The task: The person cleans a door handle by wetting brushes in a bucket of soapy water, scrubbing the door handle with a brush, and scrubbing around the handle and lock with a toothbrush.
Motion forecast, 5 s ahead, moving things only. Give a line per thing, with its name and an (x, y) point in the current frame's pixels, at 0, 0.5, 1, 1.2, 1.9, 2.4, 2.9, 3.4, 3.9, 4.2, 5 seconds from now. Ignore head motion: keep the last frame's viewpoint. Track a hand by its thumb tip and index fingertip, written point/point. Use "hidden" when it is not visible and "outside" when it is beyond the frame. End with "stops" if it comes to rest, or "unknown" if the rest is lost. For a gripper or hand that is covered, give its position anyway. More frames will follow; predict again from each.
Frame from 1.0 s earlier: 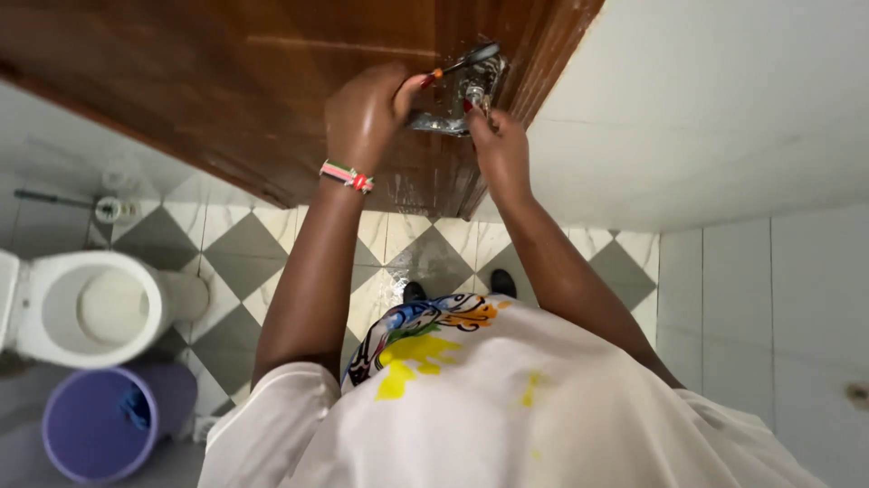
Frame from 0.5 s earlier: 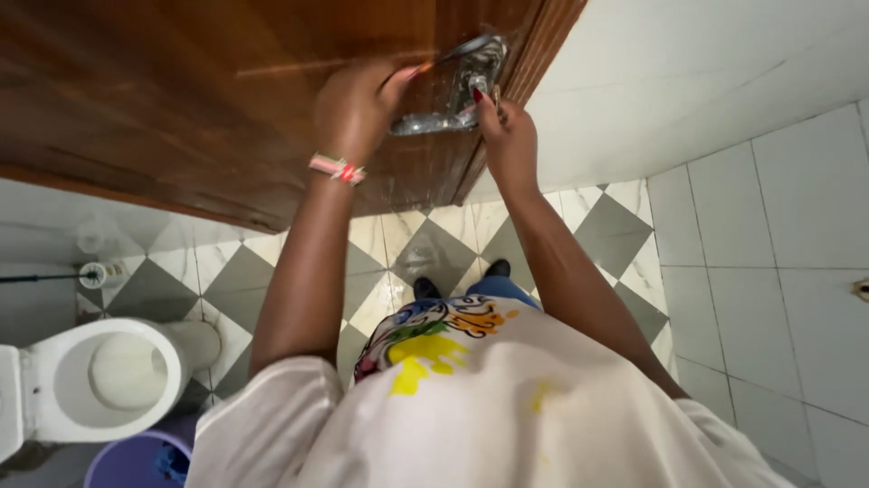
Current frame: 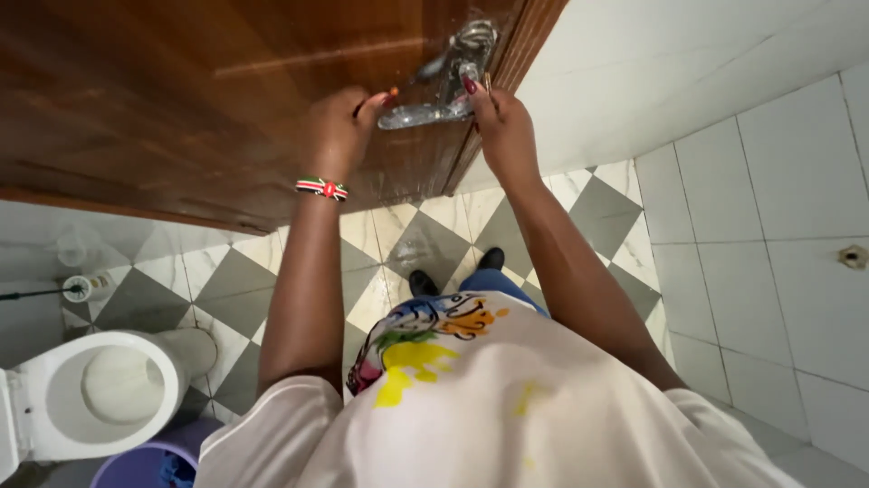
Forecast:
orange and black toothbrush: (405, 85) hidden hidden hidden (436, 101) (437, 139) (401, 135) (413, 122) (418, 99) (425, 115) (405, 69)
left hand: (386, 97)/(369, 112) (413, 120)/(420, 129) (429, 129)/(439, 124) (433, 127)/(434, 123) (431, 125)/(438, 122) (439, 149)/(457, 170) (408, 139)/(435, 146) (427, 127)/(452, 136) (427, 122)/(445, 131) (427, 124)/(428, 120) (416, 96)/(422, 110)
right hand: (476, 86)/(469, 109) (475, 75)/(470, 107) (463, 72)/(460, 103) (455, 69)/(451, 99) (444, 83)/(446, 106) (440, 86)/(440, 105) (477, 93)/(469, 112) (491, 93)/(478, 114) (507, 82)/(494, 109) (514, 88)/(501, 118) (517, 98)/(506, 127)

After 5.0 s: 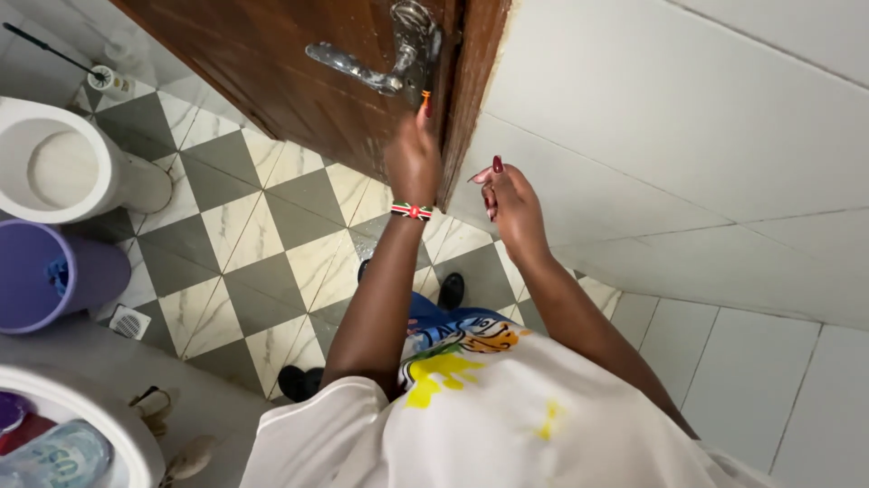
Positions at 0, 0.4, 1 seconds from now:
orange and black toothbrush: (426, 92) (411, 103) (330, 226)
left hand: (423, 119)/(425, 133) (405, 130)/(424, 143) (340, 253)/(347, 262)
right hand: (498, 170)/(479, 188) (485, 174)/(467, 190) (366, 195)/(365, 221)

